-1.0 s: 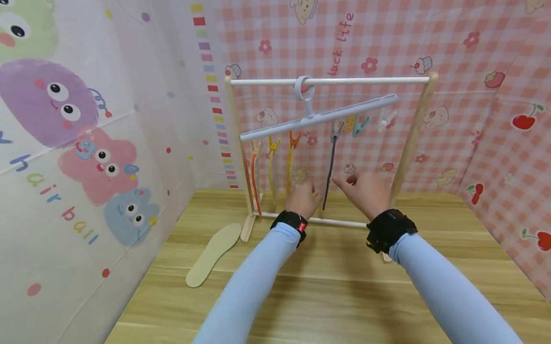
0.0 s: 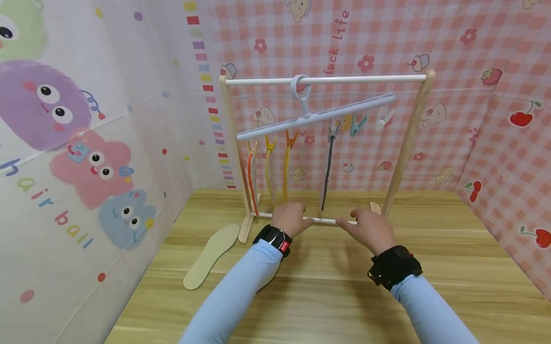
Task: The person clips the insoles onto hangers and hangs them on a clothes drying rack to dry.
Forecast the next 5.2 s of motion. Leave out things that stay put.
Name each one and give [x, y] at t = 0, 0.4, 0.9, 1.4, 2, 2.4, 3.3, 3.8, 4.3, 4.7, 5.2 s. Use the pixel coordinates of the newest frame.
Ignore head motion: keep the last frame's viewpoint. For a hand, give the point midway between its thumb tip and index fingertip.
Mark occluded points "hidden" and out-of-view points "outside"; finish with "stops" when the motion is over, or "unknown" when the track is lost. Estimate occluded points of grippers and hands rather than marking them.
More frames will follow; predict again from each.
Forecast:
left hand: [306, 216] [299, 225] [289, 231] [276, 243] [265, 253] [263, 258] [263, 263] [264, 262] [267, 262] [268, 258] [269, 258]
right hand: [340, 217] [342, 227] [340, 245] [339, 257] [340, 265] stops

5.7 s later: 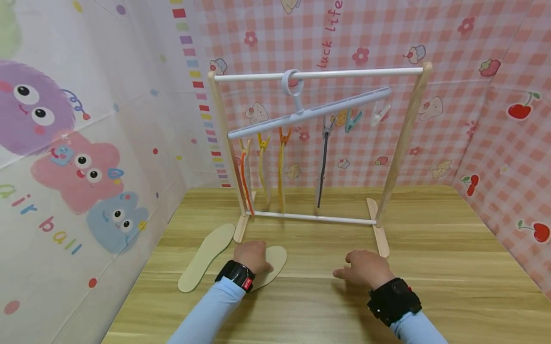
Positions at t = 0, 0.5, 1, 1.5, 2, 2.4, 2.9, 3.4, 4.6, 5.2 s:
beige insole with blue back: [260, 275] [263, 271] [265, 262] [270, 252] [278, 241] [281, 234] [285, 226] [290, 221] [304, 209] [309, 205]
left hand: [267, 259] [269, 254] [268, 248] [270, 239] [275, 234] [278, 227] [281, 223] [287, 218] [300, 210] [304, 205]
right hand: [336, 265] [336, 264] [336, 264] [336, 264] [337, 265] [337, 265] [338, 265] [337, 263] [341, 254] [344, 247]

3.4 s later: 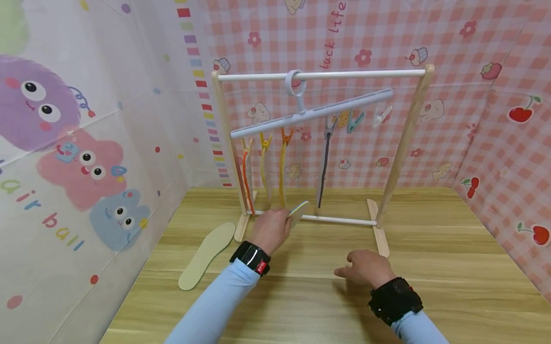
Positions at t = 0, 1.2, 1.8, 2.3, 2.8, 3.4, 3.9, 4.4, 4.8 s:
beige insole with blue back: [291, 221] [305, 209] [311, 205] [316, 201] [321, 197] [327, 191] [330, 184] [332, 176] [334, 170]
left hand: [288, 218] [301, 209] [305, 205] [310, 202] [314, 198] [320, 192] [324, 184] [325, 178] [328, 174]
right hand: [338, 263] [341, 254] [344, 247] [346, 237] [350, 223] [353, 204] [355, 184] [353, 166] [352, 152]

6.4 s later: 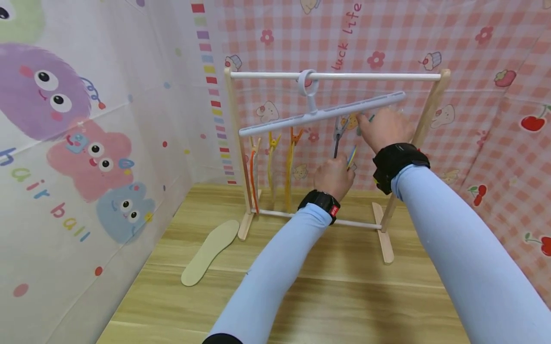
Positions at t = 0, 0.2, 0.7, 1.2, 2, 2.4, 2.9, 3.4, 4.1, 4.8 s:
beige insole with blue back: [350, 163] [350, 162] [353, 164] [358, 163] [365, 156] [364, 156] [365, 158] [364, 162] stops
left hand: [343, 167] [343, 167] [347, 170] [350, 169] [355, 165] [355, 163] [356, 165] [356, 161] [353, 176] [343, 187]
right hand: [361, 127] [362, 127] [368, 129] [369, 130] [369, 131] [367, 133] [366, 137] [364, 141] [362, 145] [362, 162]

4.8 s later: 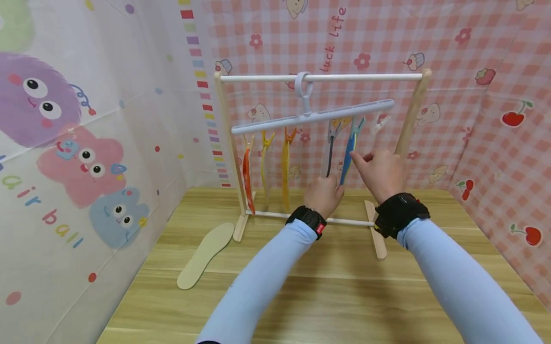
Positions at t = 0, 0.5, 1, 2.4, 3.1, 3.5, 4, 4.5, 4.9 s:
beige insole with blue back: [348, 161] [360, 159] stops
left hand: [335, 185] [327, 195] [314, 210] [286, 226] [273, 237] [258, 239] [240, 238] [223, 239] [216, 239]
right hand: [351, 160] [349, 184] [346, 211] [343, 245] [344, 249] [344, 251] stops

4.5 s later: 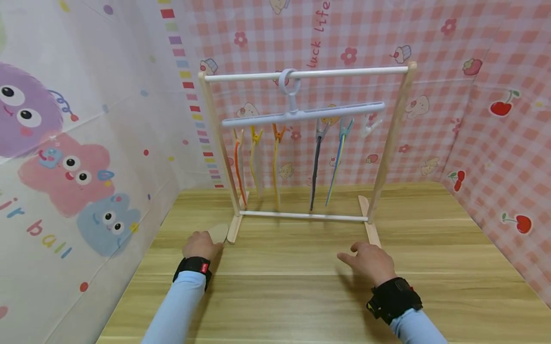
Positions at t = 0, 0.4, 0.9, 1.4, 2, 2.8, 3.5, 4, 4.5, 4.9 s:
beige insole: [201, 252] [201, 252] [206, 244] [207, 243] [209, 243] [212, 230] [227, 234] [246, 244] [265, 251] [269, 231]
left hand: [217, 241] [210, 242] [203, 244] [204, 244] [207, 244] [208, 230] [220, 237] [235, 241] [256, 245] [263, 230]

